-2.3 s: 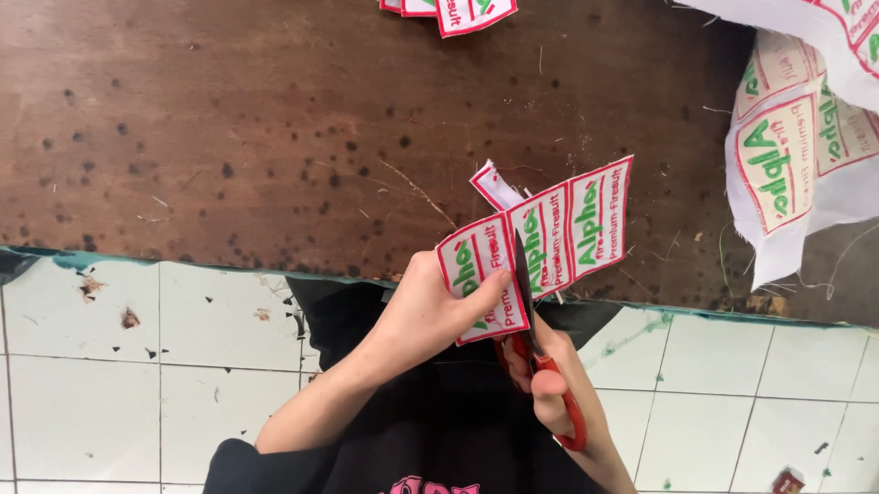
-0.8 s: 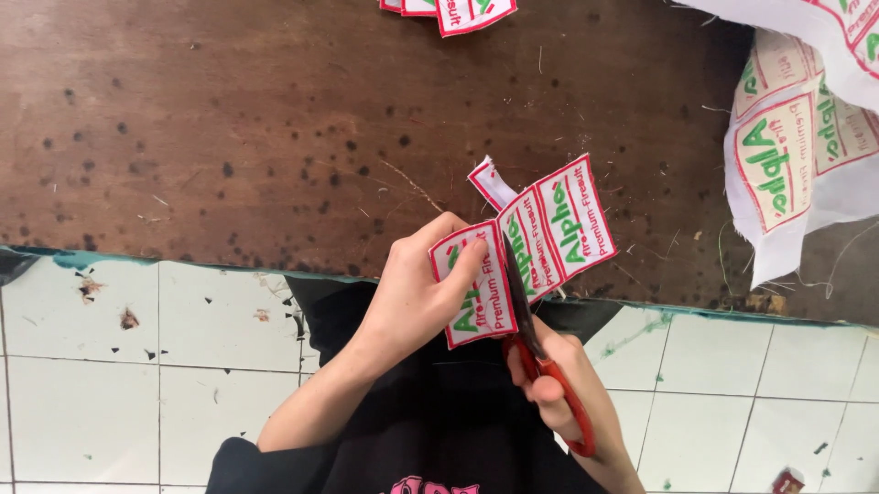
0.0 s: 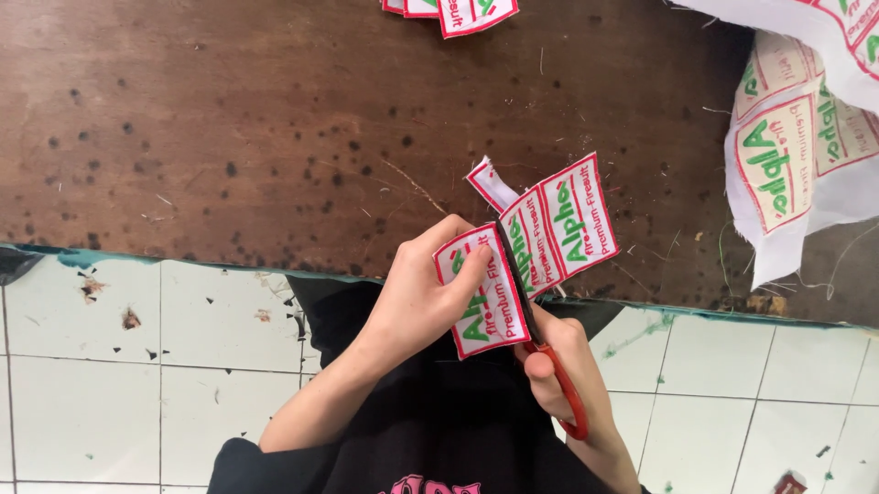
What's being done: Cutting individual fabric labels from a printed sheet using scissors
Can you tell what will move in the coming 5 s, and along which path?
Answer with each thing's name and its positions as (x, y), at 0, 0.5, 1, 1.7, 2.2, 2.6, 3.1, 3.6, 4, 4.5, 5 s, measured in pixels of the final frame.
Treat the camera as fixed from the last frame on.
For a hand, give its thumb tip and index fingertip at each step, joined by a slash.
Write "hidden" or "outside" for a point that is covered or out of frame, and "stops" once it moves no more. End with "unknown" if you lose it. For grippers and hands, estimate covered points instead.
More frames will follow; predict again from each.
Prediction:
red-handled scissors: (538, 346) (549, 350) (541, 337) (535, 331) (566, 358) (602, 352) (591, 345) (592, 311) (585, 313) (542, 358) (547, 359)
Alpha fabric label: (482, 291) (476, 291) (481, 288) (482, 292) (456, 74) outside stops
Alpha fabric label: (530, 246) (529, 248) (529, 244) (518, 244) (518, 244) (518, 244) (527, 252) (506, 291) (496, 288) (449, 240) (464, 246)
Alpha fabric label: (578, 215) (577, 217) (584, 219) (579, 225) (579, 225) (579, 225) (583, 217) (566, 243) (569, 250) (522, 196) (524, 214)
left hand: (487, 248)/(481, 261) (480, 242)/(472, 259) (480, 239)/(477, 251) (482, 242)/(481, 252) (429, 5)/(404, 31) (534, 217)/(498, 161) (532, 220)/(500, 206) (512, 253)/(498, 256) (533, 293)/(534, 282) (497, 255)/(504, 269) (508, 264)/(509, 265)
right hand: (540, 361)/(484, 309) (574, 383)/(521, 360) (547, 352)/(501, 333) (554, 345)/(490, 333) (619, 387)/(520, 364) (648, 380)/(551, 355) (635, 371)/(543, 350) (568, 304)/(560, 347) (557, 301)/(549, 318) (566, 407)/(503, 352) (560, 400)/(504, 351)

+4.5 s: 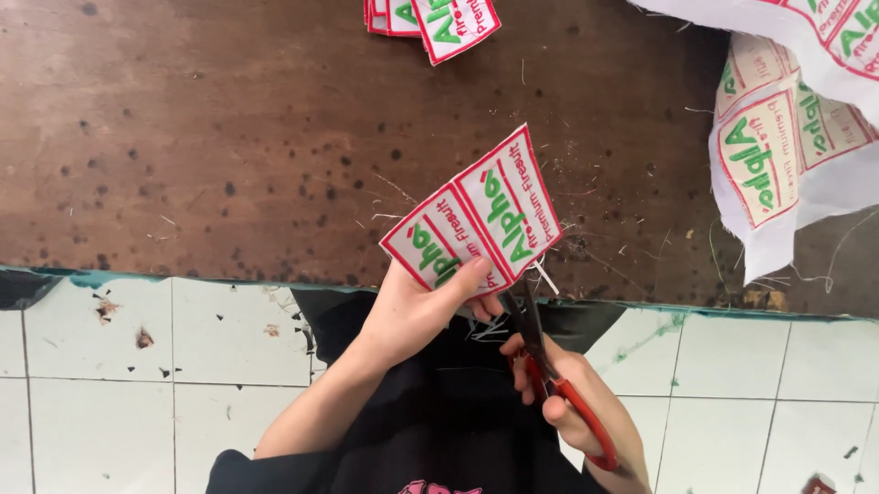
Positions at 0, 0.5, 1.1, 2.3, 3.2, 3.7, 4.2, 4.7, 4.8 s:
red-handled scissors: (538, 360) (542, 360) (536, 358) (537, 350) (536, 348) (533, 343) (535, 341) (544, 348) (545, 348)
Alpha fabric label: (441, 247) (457, 253) (458, 250) (470, 259) (484, 282) (486, 287) (490, 283) (498, 303) (498, 302)
Alpha fabric label: (510, 202) (513, 219) (503, 217) (519, 218) (542, 244) (539, 246) (541, 244) (563, 265) (563, 264)
left hand: (487, 259)/(496, 273) (498, 268)/(501, 269) (491, 267)/(491, 288) (499, 272)/(499, 285) (500, 264)/(502, 266) (502, 252)/(497, 262) (504, 250)/(505, 256) (513, 264)/(497, 280) (515, 264)/(497, 280)
right hand: (561, 406)/(502, 356) (551, 398)/(502, 354) (549, 391)/(502, 354) (537, 369)/(505, 348) (533, 371)/(484, 313) (540, 375)/(488, 322) (537, 361)/(490, 321) (555, 374)/(503, 345) (552, 368)/(493, 327)

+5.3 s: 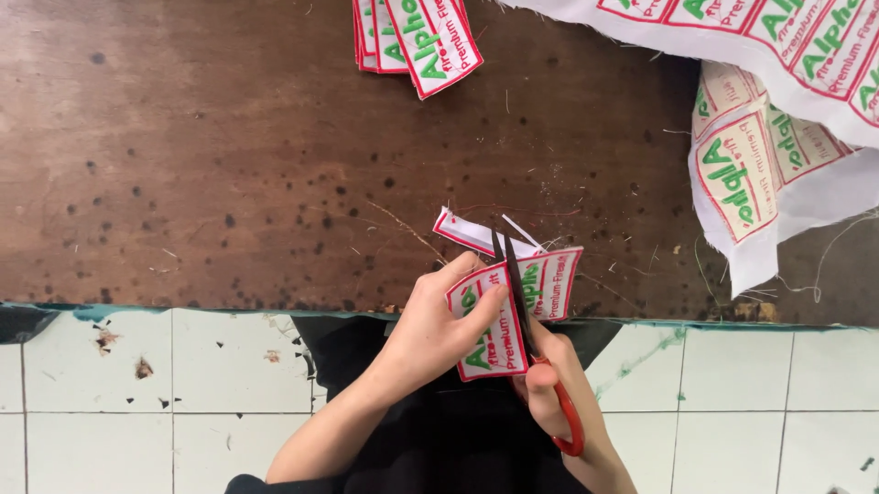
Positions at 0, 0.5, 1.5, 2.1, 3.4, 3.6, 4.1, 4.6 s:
red-handled scissors: (536, 357) (560, 361) (558, 346) (531, 373) stops
Alpha fabric label: (488, 321) (464, 350) (479, 325) (455, 271) stops
Alpha fabric label: (548, 285) (530, 272) stops
left hand: (503, 286)/(482, 304) (484, 331)/(477, 316) (493, 329)/(485, 340) (489, 301)/(480, 332) (496, 298)/(493, 308) (501, 306)/(496, 318) (481, 288)/(491, 283) (489, 281)/(479, 300)
right hand: (543, 374)/(481, 318) (539, 374)/(511, 349) (526, 344)/(515, 333) (530, 408)/(493, 358) (542, 407)/(504, 374) (542, 409)/(497, 364) (536, 396)/(504, 365) (542, 409)/(495, 364)

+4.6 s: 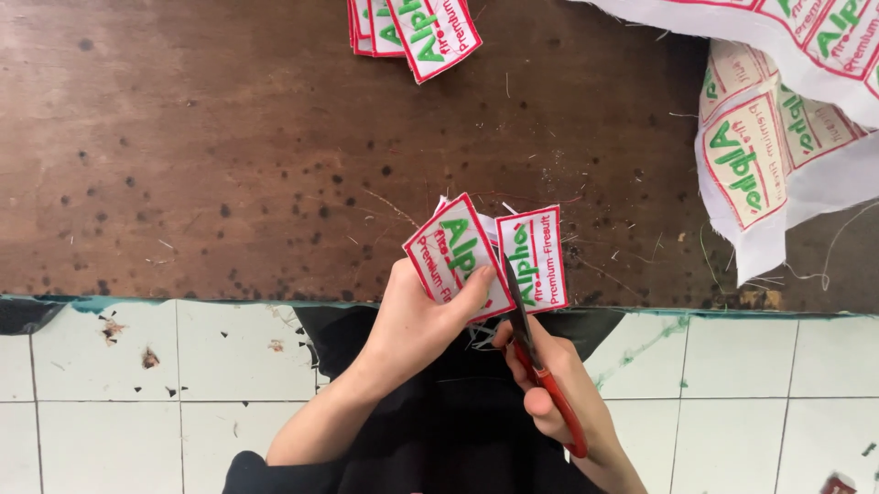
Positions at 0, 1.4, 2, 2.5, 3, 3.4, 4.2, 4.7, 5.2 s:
Alpha fabric label: (459, 261) (459, 278) (471, 291) (479, 293) (472, 299) (478, 309) (470, 298) (476, 310) (475, 305)
left hand: (489, 269)/(478, 288) (490, 287)/(482, 296) (500, 299)/(491, 314) (506, 304)/(505, 304) (495, 274)/(477, 290) (499, 287)/(460, 306) (481, 277)/(475, 287) (495, 290)/(465, 310) (492, 282)/(472, 299)
right hand: (541, 398)/(495, 352) (543, 412)/(495, 361) (543, 408)/(477, 307) (540, 385)/(480, 313) (546, 401)/(477, 327) (537, 390)/(474, 314) (548, 396)/(479, 318) (532, 396)/(483, 326) (536, 398)/(473, 320)

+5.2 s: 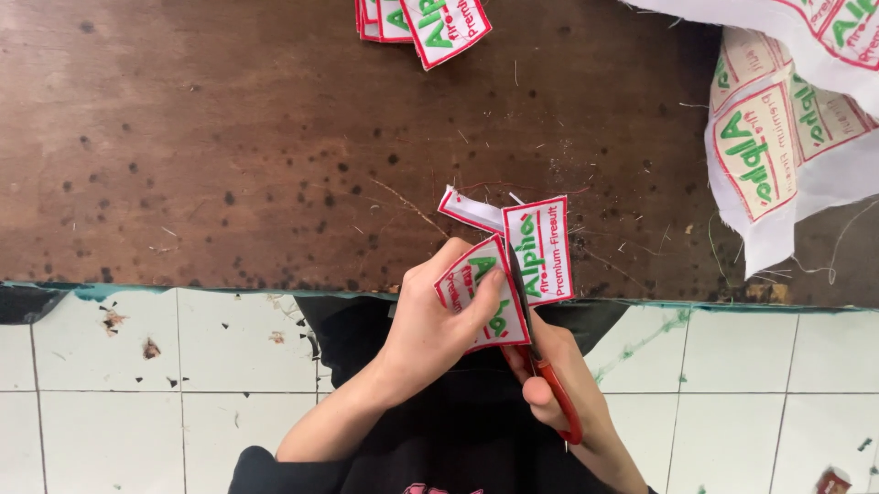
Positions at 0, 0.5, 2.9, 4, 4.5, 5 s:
red-handled scissors: (537, 357) (543, 357) (558, 352) (580, 324) (553, 367) (559, 371)
Alpha fabric label: (482, 295) (477, 283) hidden (465, 16) stops
Alpha fabric label: (537, 251) (537, 251) (537, 251) (525, 328) (471, 315) (460, 316)
left hand: (499, 273)/(478, 290) (486, 261)/(481, 262) unknown
right hand: (544, 389)/(479, 312) (553, 389)/(495, 319) (579, 391)/(522, 351) (543, 316)/(533, 307) (580, 403)/(511, 357) (575, 407)/(527, 373)

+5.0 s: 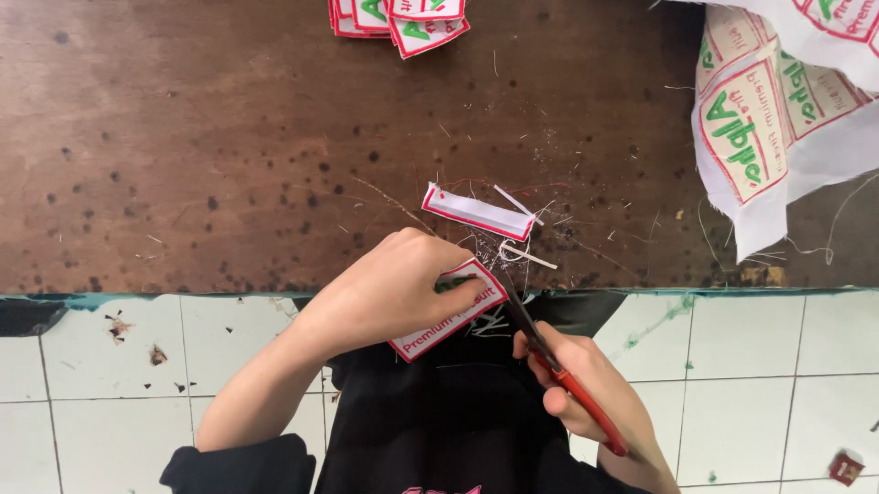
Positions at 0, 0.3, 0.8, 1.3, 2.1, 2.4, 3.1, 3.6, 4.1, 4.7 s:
red-handled scissors: (549, 362) (550, 362) (549, 362) (548, 363) (548, 362) (544, 359) (546, 342) (548, 324) (577, 303) (541, 357)
Alpha fabric label: (446, 310) (444, 309) (443, 311) (440, 311) (449, 321) (448, 320) (452, 325) (466, 346) (496, 309) (468, 232)
left hand: (475, 282)/(422, 283) (472, 282)/(420, 282) (478, 283)/(420, 283) (481, 289)/(448, 306) (488, 301)/(444, 312) (487, 300)/(455, 318) (490, 307)/(451, 315) (505, 344)/(473, 325) (519, 352)/(523, 313) (499, 273)/(502, 285)
right hand: (563, 398)/(519, 365) (561, 395)/(524, 368) (550, 390)/(529, 369) (568, 399)/(513, 366) (546, 393)/(523, 363) (549, 399)/(513, 357) (540, 369)/(521, 343) (511, 320)/(511, 325) (542, 300)/(535, 292) (553, 391)/(504, 344)

